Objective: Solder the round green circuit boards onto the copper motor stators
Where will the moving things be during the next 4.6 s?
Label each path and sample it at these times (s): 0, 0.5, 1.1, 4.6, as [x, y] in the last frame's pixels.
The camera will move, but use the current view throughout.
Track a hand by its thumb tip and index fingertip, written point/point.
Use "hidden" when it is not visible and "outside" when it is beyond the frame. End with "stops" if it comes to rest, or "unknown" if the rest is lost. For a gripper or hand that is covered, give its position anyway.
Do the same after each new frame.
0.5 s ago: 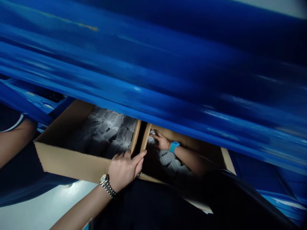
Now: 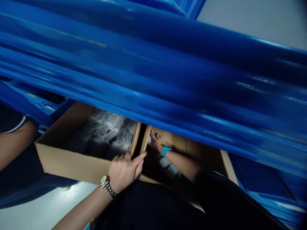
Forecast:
handful of grey packets: [152, 138] [151, 139] [150, 139] [158, 151]
left hand: [141, 161]/[146, 152] [141, 161]/[146, 152] [140, 161]/[146, 151] [144, 168]/[147, 153]

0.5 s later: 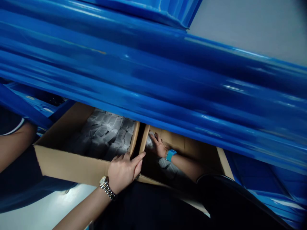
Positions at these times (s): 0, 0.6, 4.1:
handful of grey packets: [150, 139] [149, 140] [157, 151]
left hand: [140, 161]/[145, 151] [139, 161]/[144, 151] [143, 168]/[146, 153]

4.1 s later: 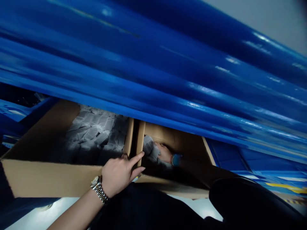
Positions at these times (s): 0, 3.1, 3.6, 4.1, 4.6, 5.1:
cardboard box of grey packets: [77, 150] [78, 156] [83, 154] [83, 151] [86, 150] [85, 147]
left hand: [142, 168]/[143, 153] [143, 169]/[142, 153] [144, 171]/[143, 154] [146, 175]/[142, 156] [133, 177]/[132, 162] [100, 163]/[92, 166]

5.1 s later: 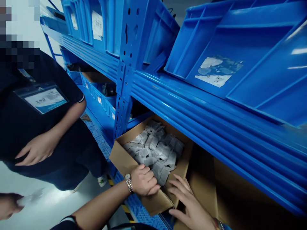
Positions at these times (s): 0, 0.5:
cardboard box of grey packets: [151, 163] [149, 155]
left hand: [159, 186]/[150, 183] [160, 178]/[154, 177]
right hand: [173, 213]/[169, 194] [174, 202]/[174, 180]

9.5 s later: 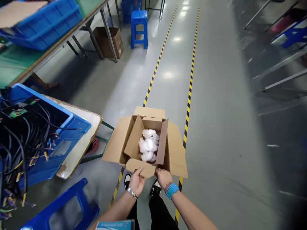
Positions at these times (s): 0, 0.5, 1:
large open carton holding a smaller box of white parts: [146, 144] [157, 134] [140, 100]
right hand: [159, 173]/[157, 174] [174, 157]/[170, 155] [164, 112]/[163, 115]

